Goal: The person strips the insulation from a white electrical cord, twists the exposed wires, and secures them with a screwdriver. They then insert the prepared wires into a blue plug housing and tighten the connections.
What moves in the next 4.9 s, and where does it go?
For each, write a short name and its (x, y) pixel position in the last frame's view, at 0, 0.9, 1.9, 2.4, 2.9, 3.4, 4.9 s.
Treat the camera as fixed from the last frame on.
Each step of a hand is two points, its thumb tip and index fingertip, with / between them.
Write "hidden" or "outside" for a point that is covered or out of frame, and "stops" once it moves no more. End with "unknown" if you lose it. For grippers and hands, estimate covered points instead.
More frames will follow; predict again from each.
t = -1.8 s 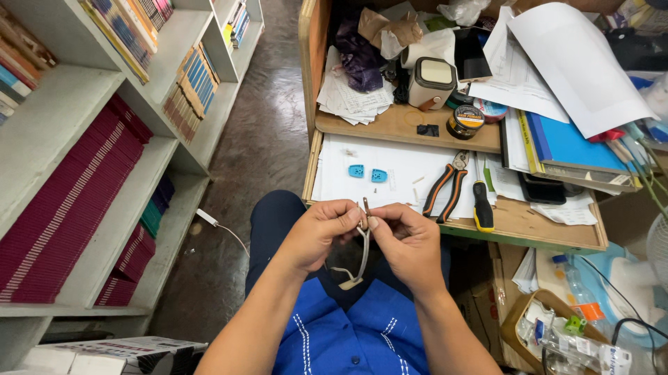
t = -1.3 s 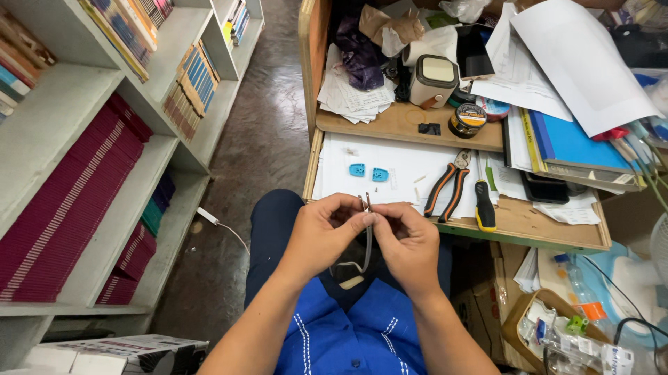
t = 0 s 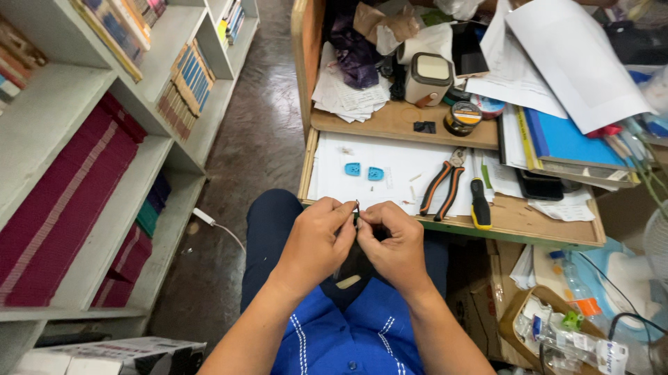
white electrical cord with metal plug prongs: (356, 221) (369, 230) (384, 221) (388, 225) (393, 225) (394, 232) (381, 239)
left hand: (351, 219)/(360, 206) (375, 230)/(379, 195) (383, 226)/(384, 215) (383, 227)/(382, 228) (393, 233)/(395, 228) (389, 231)/(387, 246) (380, 246)/(365, 260)
right hand: (359, 218)/(360, 219) (379, 209)/(382, 188) (396, 207)/(401, 200) (399, 217)/(407, 212) (404, 218)/(396, 217) (407, 223)/(396, 223) (381, 222)/(392, 244)

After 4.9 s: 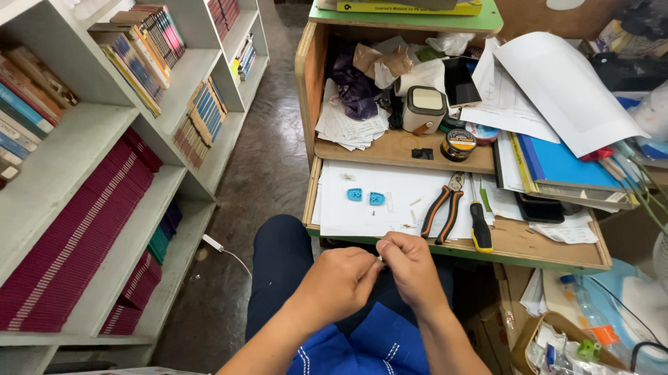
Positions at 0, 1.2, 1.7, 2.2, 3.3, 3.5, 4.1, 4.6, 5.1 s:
white electrical cord with metal plug prongs: (379, 259) (379, 233) (380, 231) (377, 230) (373, 232) (367, 233) (368, 234) (367, 247) (372, 234)
left hand: (378, 267)/(364, 280) (384, 240)/(392, 228) (379, 237)/(388, 228) (376, 235)/(374, 225) (367, 234)/(373, 216) (363, 236)/(367, 216) (359, 237)/(366, 218) (347, 233)/(358, 215) (369, 238)/(368, 225)
right hand: (380, 243)/(390, 265) (423, 214)/(409, 211) (392, 225)/(381, 212) (383, 228)/(384, 222) (375, 230)/(378, 218) (371, 233)/(374, 221) (374, 236)/(376, 227) (378, 234)/(380, 226) (380, 233)/(378, 222)

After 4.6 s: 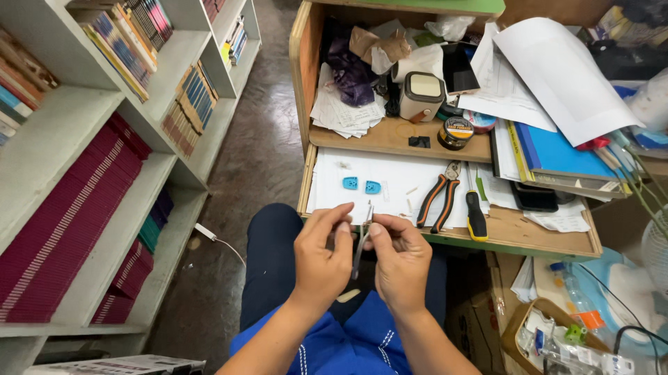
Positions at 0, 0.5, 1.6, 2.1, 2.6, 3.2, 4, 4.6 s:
white electrical cord with metal plug prongs: (362, 239) (367, 225) (363, 239) (362, 241) (362, 241) (364, 242) (358, 228) (352, 221)
left hand: (342, 224)/(353, 206) (365, 229)/(363, 216) (361, 232)/(362, 216) (356, 228)/(358, 226) (349, 225)/(352, 228) (354, 231)/(356, 226) (355, 233)/(357, 227) (349, 227)/(351, 225)
right hand: (373, 225)/(375, 217) (375, 225)/(373, 213) (370, 225)/(374, 214) (368, 226)/(371, 215) (368, 226)/(371, 217) (370, 223)/(371, 216) (359, 230)/(363, 222) (397, 180)/(398, 182)

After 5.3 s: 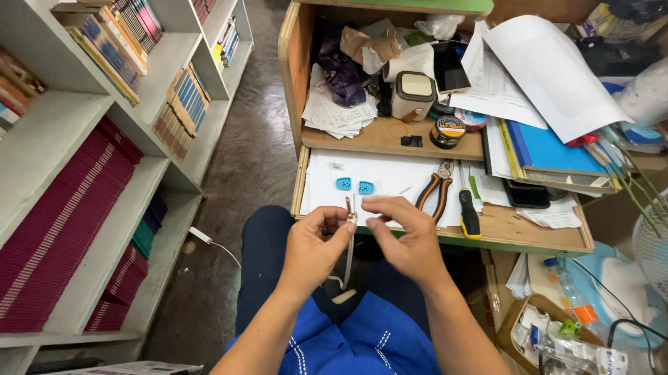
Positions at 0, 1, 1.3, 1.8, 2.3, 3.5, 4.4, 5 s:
white electrical cord with metal plug prongs: (351, 237) (356, 259) (364, 266) (363, 265) (355, 243) (364, 244) (357, 245) (346, 243)
left hand: (353, 226)/(349, 215) (348, 221)/(348, 223) (351, 222)/(353, 227) (350, 225)/(352, 230) (341, 221)/(344, 227) (353, 225)/(355, 230) (354, 228)/(353, 227) (342, 216)/(345, 217)
right hand: (366, 218)/(361, 209) (358, 226)/(357, 228) (361, 226)/(362, 230) (361, 225)/(363, 231) (368, 221)/(366, 225) (372, 223)/(374, 231) (361, 234)/(358, 226) (356, 229)/(353, 226)

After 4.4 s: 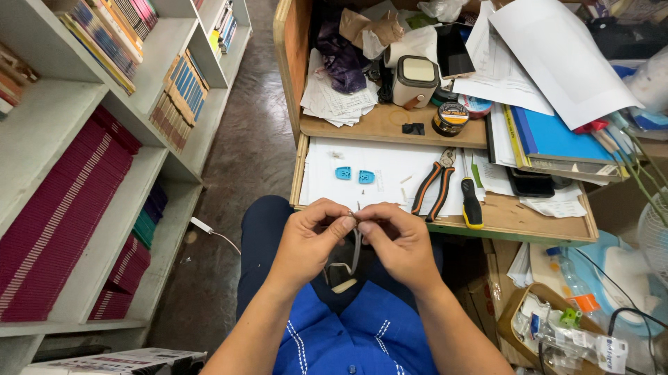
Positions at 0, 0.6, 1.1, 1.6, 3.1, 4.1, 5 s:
white electrical cord with metal plug prongs: (357, 235) (346, 233) (352, 233) (360, 235) (355, 233) (362, 225) (360, 217)
left hand: (354, 218)/(353, 217) (342, 206)/(345, 207) (346, 204)/(348, 205) (354, 211)/(354, 211) (340, 207)/(341, 210) (343, 214)/(337, 192) (356, 222)/(363, 205)
right hand: (361, 224)/(358, 216) (356, 219)/(353, 217) (354, 220)/(353, 213) (358, 218)/(359, 216) (375, 224)/(373, 244) (357, 226)/(355, 229) (363, 220)/(369, 203)

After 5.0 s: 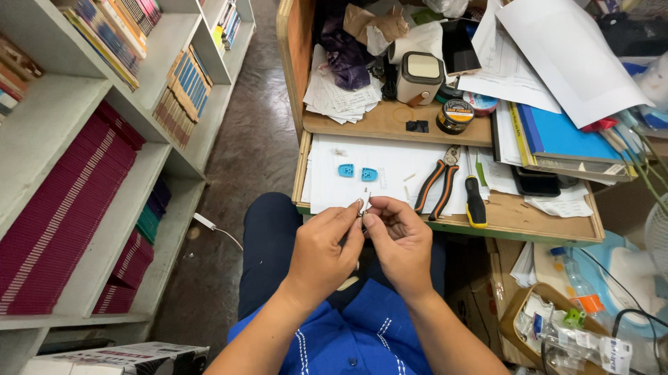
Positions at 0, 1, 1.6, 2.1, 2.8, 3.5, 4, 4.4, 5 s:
white electrical cord with metal plug prongs: (362, 215) (363, 216) (360, 213) (361, 212) (356, 209) (357, 209) (360, 203) (363, 194) (369, 190)
left hand: (359, 219)/(365, 202) (360, 220)/(357, 193) (358, 220)/(360, 190) (357, 219)/(356, 194) (350, 210)/(356, 190) (354, 203)/(356, 194) (355, 192)/(357, 185) (357, 191)/(364, 185) (367, 190)/(366, 194)
right hand: (366, 217)/(371, 201) (369, 214)/(370, 201) (369, 216)/(364, 206) (368, 216)/(367, 202) (359, 211)/(360, 197) (361, 203)/(360, 194) (366, 204)/(364, 197) (371, 195)/(369, 184) (377, 188)/(375, 186)

